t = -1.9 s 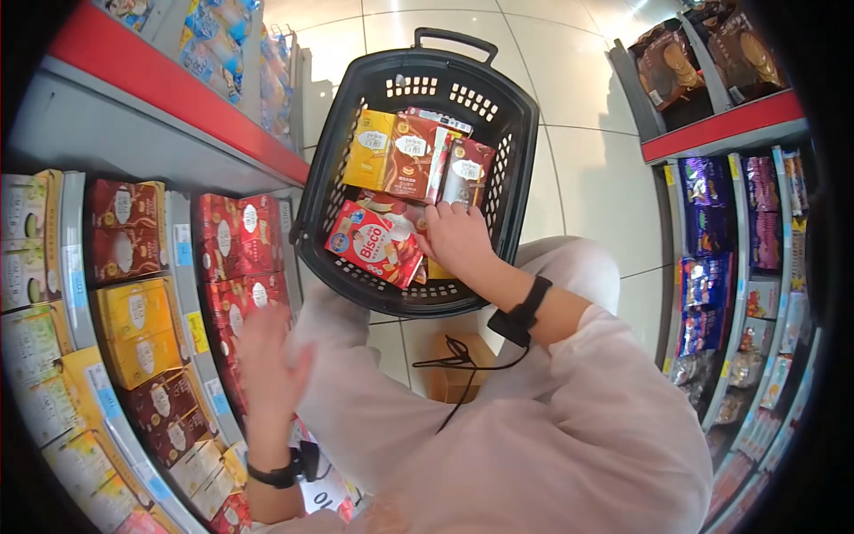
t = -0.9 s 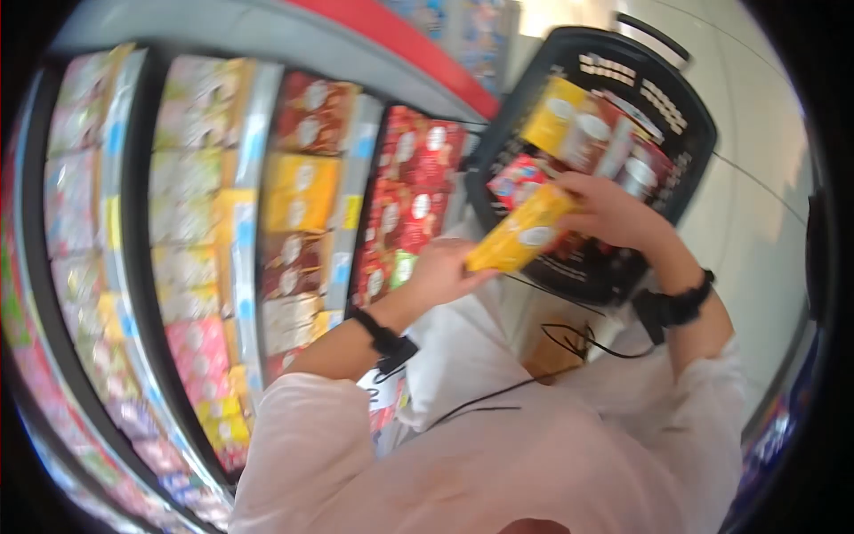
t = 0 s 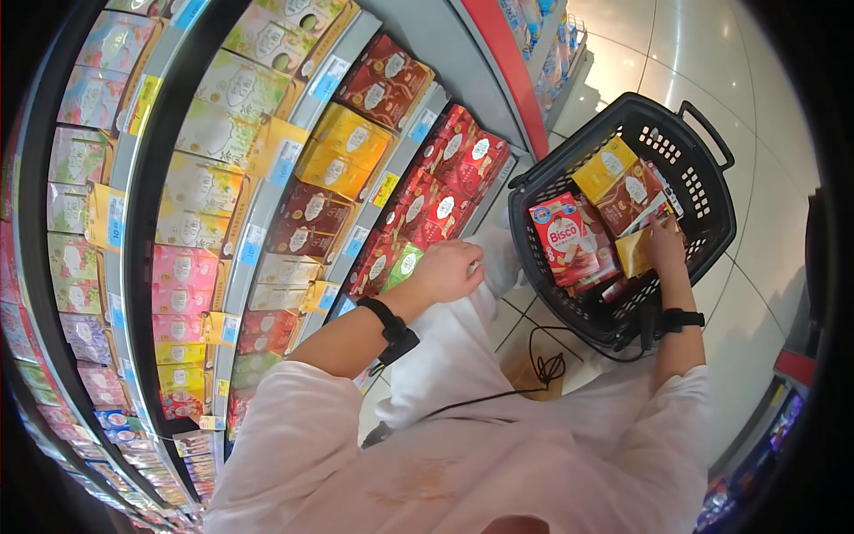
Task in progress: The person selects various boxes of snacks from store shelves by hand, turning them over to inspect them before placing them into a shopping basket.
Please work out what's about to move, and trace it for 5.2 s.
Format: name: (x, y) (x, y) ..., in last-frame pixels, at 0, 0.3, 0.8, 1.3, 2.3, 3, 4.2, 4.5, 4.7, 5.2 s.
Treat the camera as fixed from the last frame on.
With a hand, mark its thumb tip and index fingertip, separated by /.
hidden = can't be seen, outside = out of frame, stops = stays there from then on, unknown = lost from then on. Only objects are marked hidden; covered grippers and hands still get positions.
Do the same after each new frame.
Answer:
golden yellow snack box: (640, 250) (640, 255) (662, 242) (664, 237) (657, 248) stops
brown chocolate snack box: (372, 95) (372, 95) (372, 95) (372, 95) (383, 91) (404, 84) (609, 185) (606, 177) (602, 172) (600, 171)
left hand: (480, 269)/(476, 263) (478, 269)/(474, 262) (475, 268)/(467, 262) (468, 269)/(460, 265) (379, 86)/(355, 69) (403, 95)/(399, 70) (582, 246)/(578, 220) (585, 243)/(583, 212) (584, 241)/(582, 211) (565, 217)/(559, 190)
right hand: (650, 237)/(655, 218) (639, 256)/(658, 225) (626, 266)/(641, 233) (634, 262)/(638, 231) (638, 269)/(645, 249) (641, 268)/(648, 253) (611, 202)/(610, 216) (609, 200)/(612, 208) (608, 199)/(624, 184) (598, 209)/(618, 182)

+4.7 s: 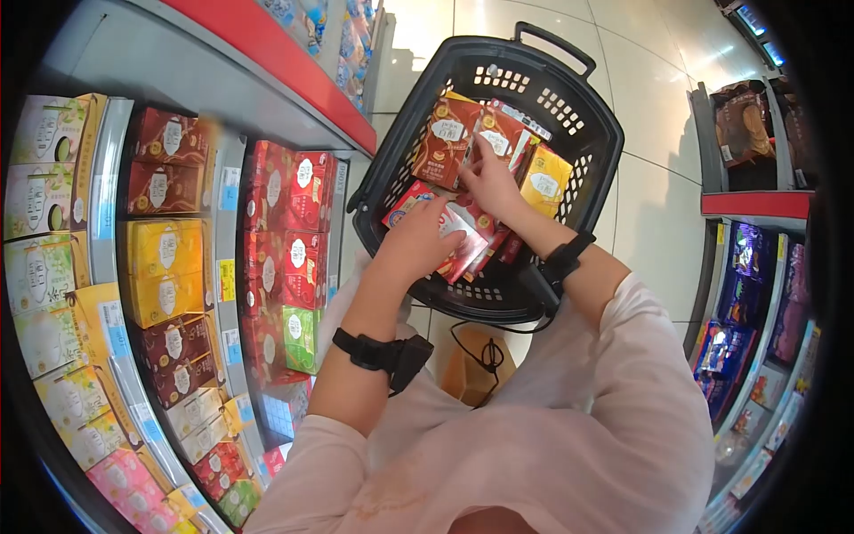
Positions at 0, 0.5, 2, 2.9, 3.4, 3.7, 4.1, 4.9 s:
brown chocolate snack box: (166, 188) (166, 188) (407, 216) (536, 196) (537, 196) (540, 192) (544, 186) (544, 186)
left hand: (461, 236)/(442, 200) (427, 223)/(406, 192) (351, 211)/(339, 188) (456, 247)/(447, 225) (384, 392)/(377, 377) (370, 379)/(362, 374) (358, 396)/(351, 390) (354, 388)/(348, 383)
right hand: (466, 170)/(478, 143) (458, 183)/(469, 142) (457, 254)/(457, 175) (523, 160)/(553, 128) (523, 166)/(543, 131) (496, 190)/(511, 143) (390, 380)/(393, 372) (408, 373)/(407, 366)

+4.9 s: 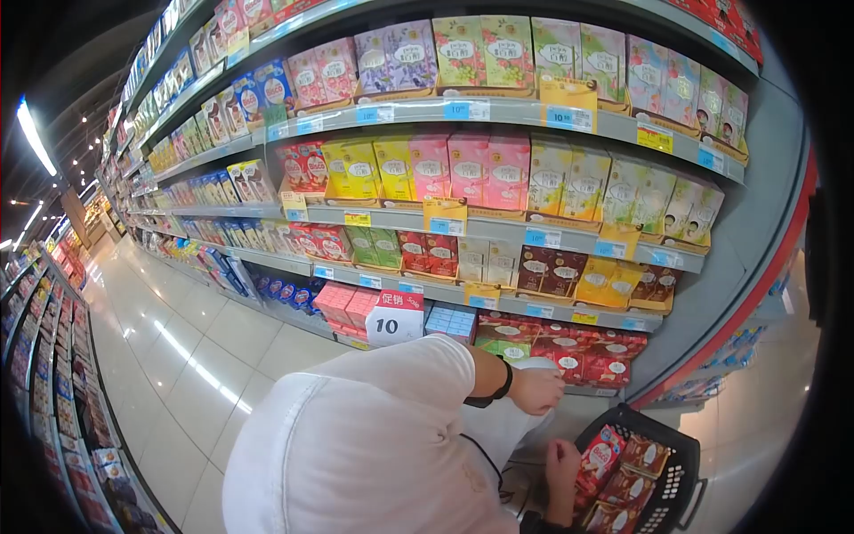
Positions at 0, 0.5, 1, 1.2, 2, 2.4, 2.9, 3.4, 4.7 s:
lemon yellow snack box: (358, 170) (358, 170) (359, 170) (356, 169) (507, 378) (566, 439) (624, 494) (670, 495) hidden
left hand: (544, 409)/(544, 404) (527, 365)/(535, 358) (366, 162)/(366, 138) (358, 163)/(357, 137) (505, 365)/(520, 343) (568, 403)/(577, 399) (568, 424)/(567, 423) (560, 411)/(559, 410) (510, 313)/(513, 310)
right hand: (553, 444)/(554, 443) (550, 443)/(550, 444) (550, 439)/(551, 440) (550, 435)/(551, 436) (530, 421)/(543, 405) (571, 453)/(580, 442) (626, 500)/(622, 503) (668, 510)/(671, 511) (513, 437)/(514, 433)

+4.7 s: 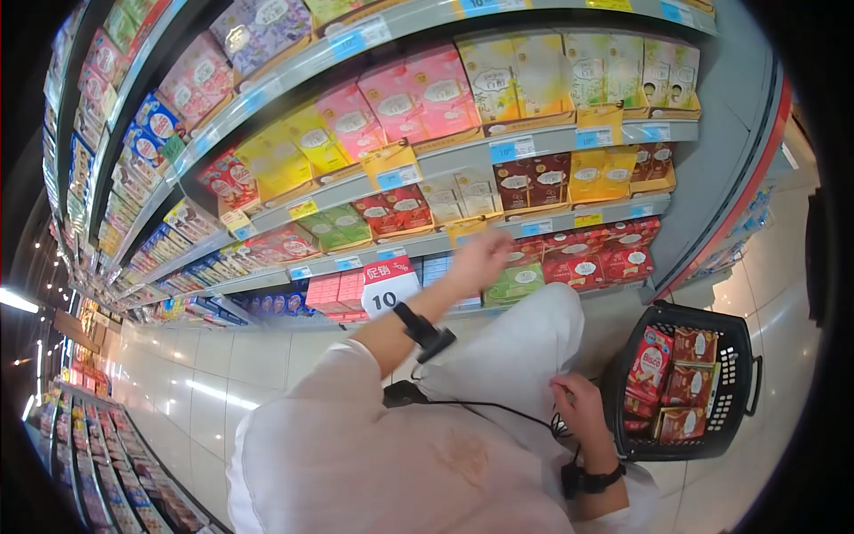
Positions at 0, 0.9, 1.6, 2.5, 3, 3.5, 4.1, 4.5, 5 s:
lemon yellow snack box: (283, 160) (282, 156) (283, 155) (489, 255) (582, 366) (568, 357) (548, 345) (562, 341) (569, 349)
left hand: (505, 249)/(508, 244) (306, 139)/(294, 113) (304, 144)/(293, 117) (452, 263)/(449, 226) (560, 366)/(570, 334) (546, 341)/(555, 311) (523, 325)/(527, 309) (532, 332)/(534, 306) (538, 356)/(547, 302)
right hand: (557, 388)/(556, 383) (564, 385)/(565, 381) (566, 388)/(567, 382) (565, 381)/(565, 373) (630, 366)/(606, 358) (606, 369)/(591, 357) (566, 373)/(571, 349) (576, 366)/(589, 342) (603, 353)/(600, 342)

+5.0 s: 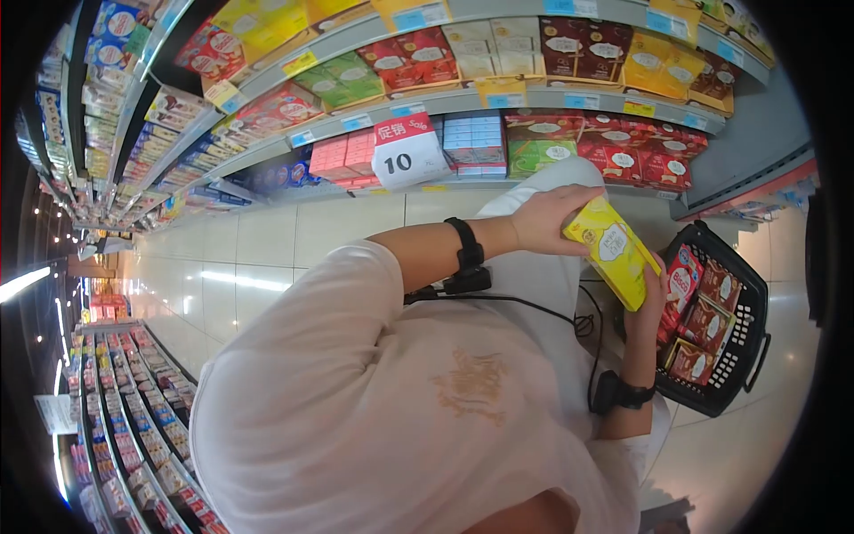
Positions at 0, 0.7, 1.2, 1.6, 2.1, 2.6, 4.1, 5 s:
lemon yellow snack box: (614, 250) (643, 258) (721, 300) (735, 340) (729, 331) stops
pink snack box: hidden hidden hidden hidden hidden hidden outside (600, 196)
left hand: (582, 251)/(601, 188) (577, 222)/(586, 201) (586, 225)/(593, 193) (588, 226)/(594, 198) (580, 224)/(591, 207) (581, 229)/(583, 211) outside (582, 194)/(582, 135)
right hand: (648, 265)/(645, 251) (636, 274)/(638, 252) (712, 314)/(713, 299) (730, 347)/(730, 368) (702, 309)/(713, 331) (687, 292)/(695, 293) (658, 289)/(665, 278) (657, 282)/(661, 270)

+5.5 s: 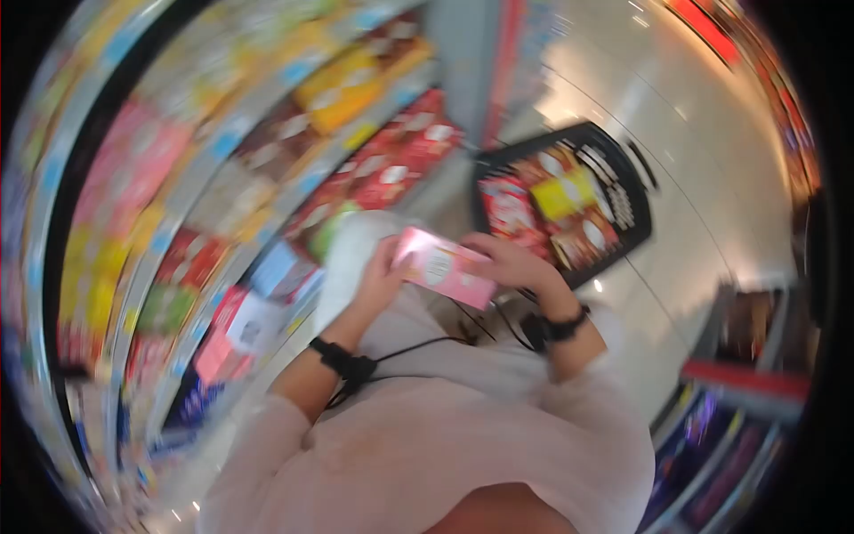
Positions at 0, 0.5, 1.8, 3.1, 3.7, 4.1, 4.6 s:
black plastic shopping basket: (560, 207) (560, 207) (560, 207) (595, 156) (629, 152) (633, 169) (640, 182)
pink snack box: (444, 267) (594, 204) (657, 195) stops
small brown stool: hidden hidden hidden (497, 340) (576, 295) hidden hidden
left hand: (412, 255)/(405, 236) (440, 289)/(434, 280) (460, 315)/(461, 311) (502, 366)/(495, 362) (597, 301)/(592, 295) (605, 309)/(601, 303) (619, 297)/(605, 293)
right hand: (466, 269)/(460, 250) (599, 204)/(610, 201) (530, 257)/(543, 243) (548, 246)/(544, 216) (611, 236)/(597, 210) (618, 242)/(603, 218) (613, 249)/(603, 227)

